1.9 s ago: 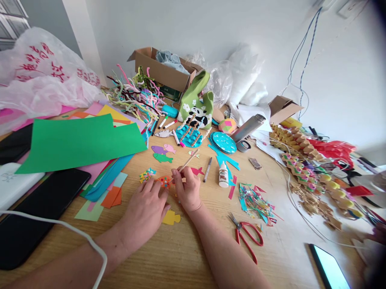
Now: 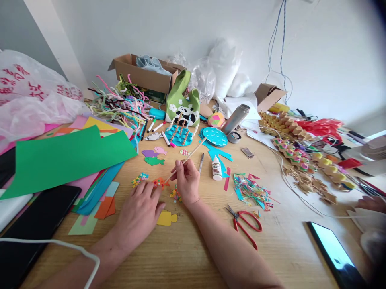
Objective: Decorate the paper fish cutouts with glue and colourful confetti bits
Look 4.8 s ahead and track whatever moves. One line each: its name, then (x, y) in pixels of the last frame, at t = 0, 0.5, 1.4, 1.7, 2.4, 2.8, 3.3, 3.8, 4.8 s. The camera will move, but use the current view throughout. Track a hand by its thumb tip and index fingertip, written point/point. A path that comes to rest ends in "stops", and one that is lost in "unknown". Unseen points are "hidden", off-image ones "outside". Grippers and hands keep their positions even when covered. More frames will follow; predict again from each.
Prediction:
wooden skewer stick: (186, 160) (187, 159) (205, 153) (204, 156) (213, 173) (211, 171) (206, 170) (205, 163) (174, 157)
left hand: (161, 201)/(161, 190) (163, 200)/(164, 185) (162, 196)/(159, 180) (165, 198)/(166, 192) (183, 235)/(173, 238) (178, 237)/(174, 236) (180, 234)/(173, 236) (181, 227)/(173, 228) (169, 209)/(163, 207)
right hand: (176, 162)/(179, 172) (179, 160)/(181, 171) (197, 153)/(194, 164) (197, 157)/(194, 167) (206, 174)/(202, 183) (205, 173)/(206, 186) (201, 172)/(204, 185) (196, 165)/(199, 177) (164, 166)/(170, 177)

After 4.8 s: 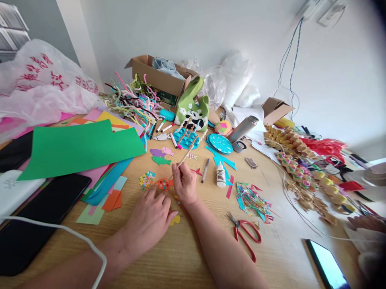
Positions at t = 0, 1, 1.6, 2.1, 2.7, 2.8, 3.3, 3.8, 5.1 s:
wooden skewer stick: (183, 159) (182, 160) (182, 160) (183, 160) (203, 153) (201, 164) (178, 183) (182, 180) (195, 199)
orange paper fish: (163, 184) (163, 184) (163, 184) (163, 184) (163, 184) (163, 184) (163, 184) (169, 182) (171, 196)
left hand: (173, 209)/(167, 206) (173, 209)/(166, 207) (173, 210)/(167, 207) (173, 210)/(167, 207) (173, 206)/(167, 203) (170, 200)/(165, 201) (165, 197)/(161, 203) (164, 190)/(165, 188) (173, 190)/(168, 195)
right hand: (173, 166)/(177, 178) (173, 167)/(177, 178) (172, 166)/(178, 178) (173, 166)/(178, 178) (192, 153)/(186, 156) (185, 158)/(183, 161) (177, 178)/(173, 177) (182, 179)/(177, 177) (174, 195)/(182, 190)

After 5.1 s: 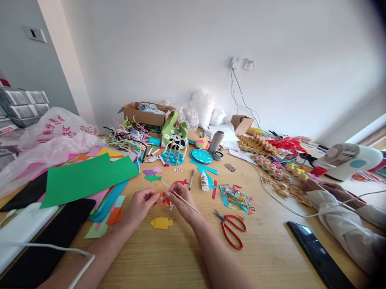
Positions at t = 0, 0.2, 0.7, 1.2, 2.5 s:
wooden skewer stick: (180, 197) (180, 199) (183, 197) (182, 178) (198, 205)
orange paper fish: (160, 197) (160, 198) (164, 194) (171, 176) (171, 176)
left hand: (162, 193)/(160, 201) (162, 193)/(160, 201) (159, 190)/(158, 188) (156, 189)/(154, 183) (150, 186)/(148, 181)
right hand: (162, 196)/(170, 194) (162, 198)/(170, 194) (167, 191)/(174, 188) (178, 171)/(178, 171) (189, 192)/(184, 193)

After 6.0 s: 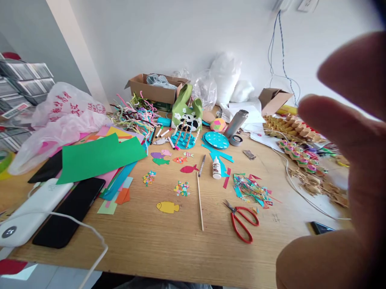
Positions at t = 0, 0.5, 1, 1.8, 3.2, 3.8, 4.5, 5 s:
wooden skewer stick: (200, 199) (200, 199) (200, 199) (203, 197) (217, 190) (217, 185) (214, 181) (229, 189)
yellow paper fish: (168, 207) (168, 207) (168, 207) (166, 204) (169, 178) stops

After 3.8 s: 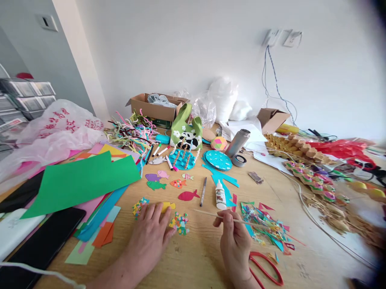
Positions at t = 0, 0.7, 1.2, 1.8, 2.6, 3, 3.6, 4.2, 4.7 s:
wooden skewer stick: (222, 217) (218, 210) (236, 222) (242, 224) (242, 225) (241, 225) (214, 201) (223, 175) (227, 175)
white glue bottle: (220, 197) (220, 197) (220, 197) (220, 197) (220, 197) (220, 197) (220, 197) (220, 197) (219, 179)
left hand: (171, 226)/(171, 210) (172, 228)/(173, 211) (173, 229)/(168, 213) (170, 229)/(165, 214) (176, 241)/(180, 227) (181, 254)/(186, 239) (176, 233)/(178, 225) (174, 231)/(175, 225) (172, 230)/(177, 234)
right hand: (227, 214)/(218, 218) (203, 214)/(203, 225) (214, 216)/(208, 219) (213, 216)/(207, 220) (212, 215)/(206, 220) (210, 216)/(205, 221) (200, 198)/(195, 204) (222, 174)/(221, 178) (216, 177)/(221, 177)

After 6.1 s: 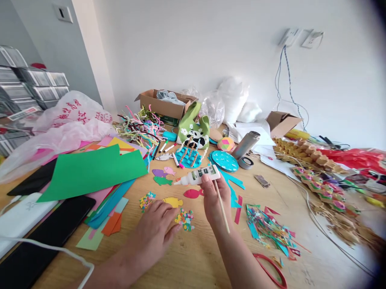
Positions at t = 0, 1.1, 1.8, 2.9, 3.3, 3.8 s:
wooden skewer stick: (220, 199) (198, 200) (194, 200) (195, 199) (195, 200) (192, 203)
white glue bottle: (200, 176) (191, 185) (189, 185) (189, 185) (189, 186) (186, 188)
left hand: (178, 223)/(181, 213) (173, 224)/(176, 207) stops
right hand: (203, 174)/(201, 176) (186, 182)/(190, 185) (182, 186)/(187, 187) (182, 186)/(187, 188) (183, 187)/(187, 188) (180, 190)/(184, 191)

